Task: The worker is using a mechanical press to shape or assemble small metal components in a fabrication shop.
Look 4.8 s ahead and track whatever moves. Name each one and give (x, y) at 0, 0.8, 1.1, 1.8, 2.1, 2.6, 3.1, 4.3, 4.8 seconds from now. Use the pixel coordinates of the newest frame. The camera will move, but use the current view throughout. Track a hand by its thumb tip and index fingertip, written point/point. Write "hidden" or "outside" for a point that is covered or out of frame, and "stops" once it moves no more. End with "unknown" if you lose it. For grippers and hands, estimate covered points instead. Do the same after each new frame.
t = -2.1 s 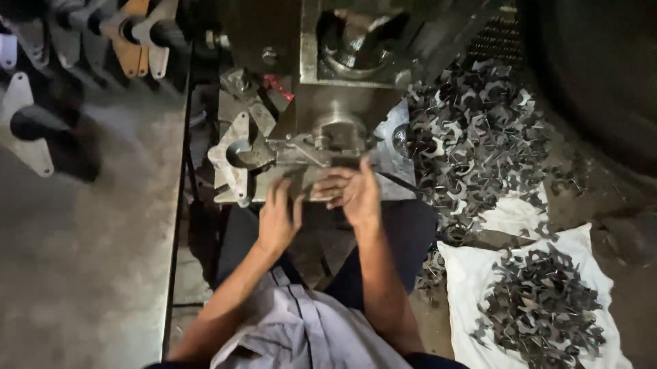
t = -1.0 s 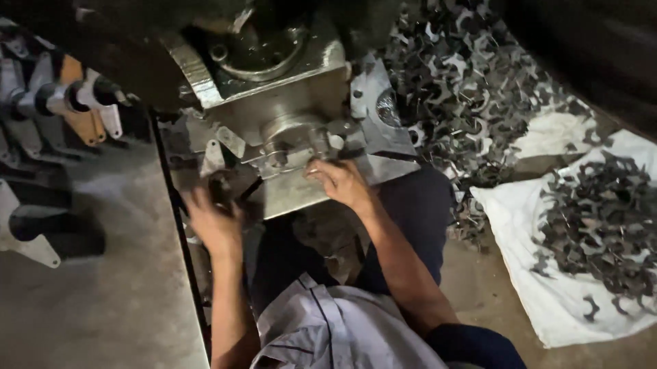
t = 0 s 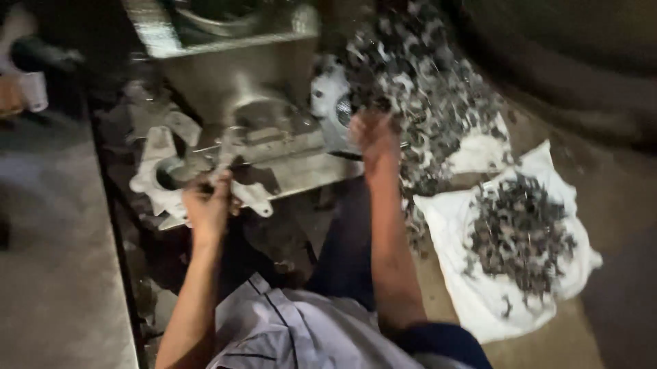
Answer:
flat grey notched metal plate: (226, 176) (257, 174) (255, 161) (266, 152) (261, 170) (279, 148) (280, 128) hidden hidden
flat grey notched metal plate: (150, 176) (150, 176) (150, 176) (150, 176) (150, 176) (150, 176) (157, 164) (252, 155) (255, 144)
left hand: (227, 173)/(223, 183) (240, 160)/(247, 176) (251, 197)/(252, 202) (256, 163)/(255, 146) (255, 169)/(262, 159) (221, 191)/(224, 180) (158, 173)/(140, 193) (248, 147)/(245, 158) (256, 176)/(239, 157)
right hand: (378, 122)/(364, 116) (264, 180)/(263, 198) (264, 170)/(263, 190) (297, 149)/(282, 147) (289, 191)/(280, 195) (290, 169)/(282, 164) (296, 143)/(295, 126) (272, 165)/(268, 178) (291, 150)/(271, 174)

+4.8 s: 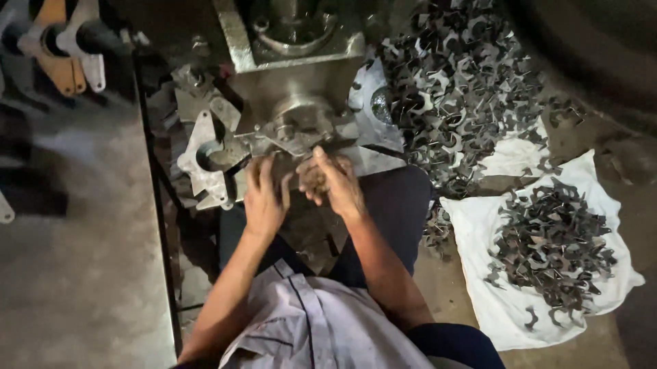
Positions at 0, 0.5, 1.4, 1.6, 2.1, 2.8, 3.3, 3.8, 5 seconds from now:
flat grey notched metal plate: (287, 144) (296, 161) (311, 135) (323, 126) hidden hidden hidden hidden hidden
flat grey notched metal plate: (195, 160) (195, 160) (203, 157) (198, 156) (259, 169) (284, 146) (290, 140) (305, 152) (353, 128)
flat grey notched metal plate: hidden hidden hidden hidden (206, 160) (206, 160) (206, 160) (206, 160) (197, 146)
left hand: (286, 175)/(271, 156) (284, 155)/(291, 159) (208, 165)/(181, 167) (200, 158)/(183, 178) (261, 178)/(256, 174) (286, 145)/(280, 156) (294, 160)/(284, 137) (294, 159)/(297, 152) (199, 153)/(186, 168)
right hand: (322, 150)/(301, 173) (341, 176)/(336, 178) (323, 150)/(339, 122) (335, 137)/(331, 122) (397, 144)/(375, 145) (304, 156)/(302, 175) (326, 149)/(313, 166) (322, 170)/(316, 175) (357, 141)/(356, 138)

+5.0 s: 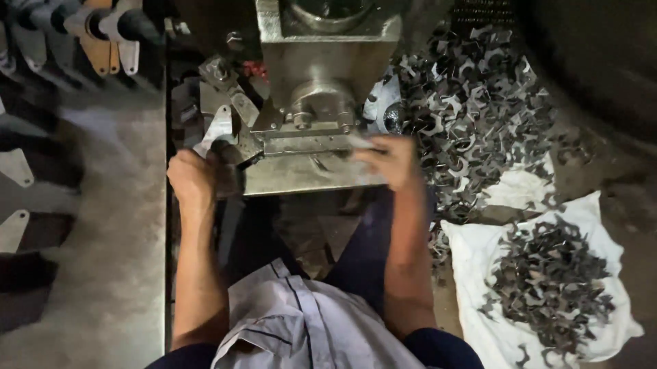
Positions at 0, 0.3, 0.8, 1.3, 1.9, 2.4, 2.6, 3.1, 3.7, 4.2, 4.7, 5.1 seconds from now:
flat grey notched metal plate: (208, 144) (211, 155) (262, 184) (293, 164) (291, 136) (314, 140) (307, 158) (326, 158) (332, 146) (333, 139) hidden hidden
flat grey notched metal plate: hidden hidden (213, 153) (213, 153) (213, 153) (213, 153) (213, 153) (213, 153) (218, 160) (209, 157) (311, 161) (307, 151)
left hand: (209, 150)/(194, 163) (213, 149)/(199, 162) (247, 177)/(240, 185) (275, 167)/(277, 177) (302, 186)/(298, 181) (298, 150)/(301, 136) (288, 154)/(288, 144) (303, 184)/(305, 179) (215, 156)/(189, 147) (209, 150)/(195, 162) (307, 159)/(298, 175) (300, 140)/(297, 158)
right hand: (363, 154)/(363, 151) (410, 149)/(399, 143) (302, 193)/(286, 202) (310, 182)/(306, 198) (303, 144)/(299, 159) (334, 146)/(323, 148) (343, 151)/(322, 144) (338, 168)/(329, 162) (339, 168)/(330, 155) (349, 146)/(349, 144) (369, 158)/(381, 143) (333, 176)/(330, 181)

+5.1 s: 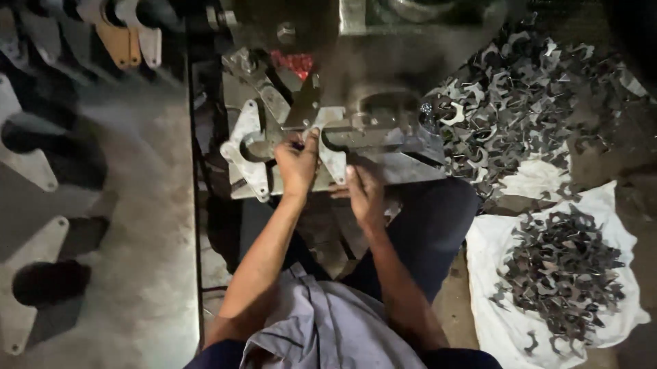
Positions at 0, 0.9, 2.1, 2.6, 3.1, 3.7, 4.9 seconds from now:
flat grey notched metal plate: (322, 141) (311, 148) (340, 130) (348, 124) hidden hidden hidden
flat grey notched metal plate: (236, 150) (236, 150) (236, 150) (220, 138) (241, 163) (296, 161) (300, 123)
left hand: (316, 131)/(314, 150) (297, 174)/(292, 171) (295, 173)/(298, 167) (225, 139)/(209, 157) (237, 158)/(225, 162) (274, 163)/(280, 176) (295, 152)/(296, 156)
right hand: (351, 168)/(347, 173) (333, 151)/(325, 165) (349, 155)/(344, 150) (360, 132)/(365, 123) (466, 124)/(429, 127) (321, 129)/(312, 147) (319, 146)/(315, 163)

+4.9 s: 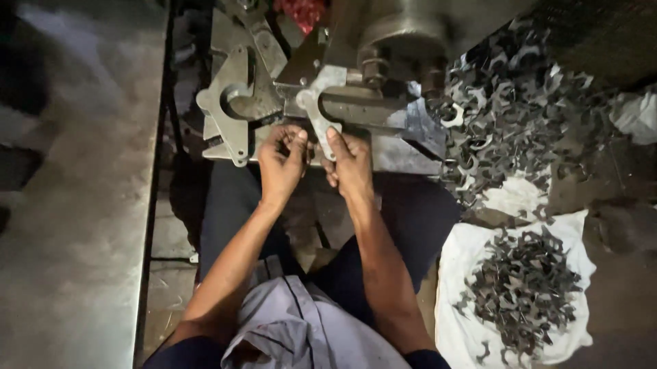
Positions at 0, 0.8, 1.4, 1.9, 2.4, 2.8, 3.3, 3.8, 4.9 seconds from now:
flat grey notched metal plate: (314, 105) (310, 108) (322, 83) (350, 122) (359, 112) (359, 102) hidden hidden hidden
flat grey notched metal plate: (216, 103) (216, 103) (216, 103) (216, 103) (216, 103) (202, 101) (303, 122) (307, 114) (341, 123)
left hand: (305, 134)/(305, 138) (302, 143)/(299, 145) (310, 100)/(318, 85) (325, 160)/(328, 151) (254, 127)/(238, 108) (206, 101)/(189, 108) (294, 123)/(290, 144) (297, 105)/(293, 125) (309, 150)/(309, 147)
right hand: (331, 132)/(322, 149) (327, 133)/(314, 151) (387, 114)/(368, 109) (358, 136)/(349, 129) (355, 134)/(356, 122) (379, 112)/(381, 104) (358, 139)/(334, 150) (321, 129)/(313, 135) (366, 141)/(359, 129)

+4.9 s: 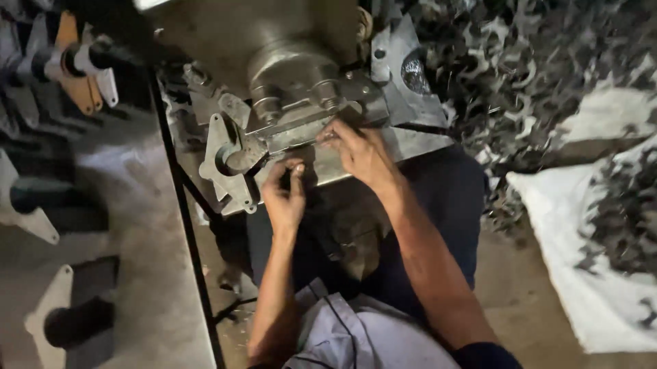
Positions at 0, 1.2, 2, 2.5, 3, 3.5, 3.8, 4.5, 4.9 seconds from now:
flat grey notched metal plate: (318, 131) (322, 109) hidden hidden hidden hidden hidden hidden hidden
flat grey notched metal plate: (214, 167) (214, 164) (289, 137) (295, 125) (299, 135) (322, 121) (321, 119) hidden hidden
left hand: (299, 167)/(299, 164) (210, 163)/(199, 174) (273, 125)/(277, 146) (302, 144)/(281, 122) (278, 149)/(279, 136) (229, 174)/(227, 170) (210, 174)/(192, 181) (212, 179)/(204, 185) (195, 177)/(188, 182)
right hand: (339, 138)/(325, 131) (346, 117)/(342, 108) (306, 152)/(305, 165) (332, 130)/(319, 140) (322, 155)/(317, 157) (324, 143)/(317, 136) (320, 134)/(337, 94) (383, 114)/(365, 118) (317, 155)/(314, 157)

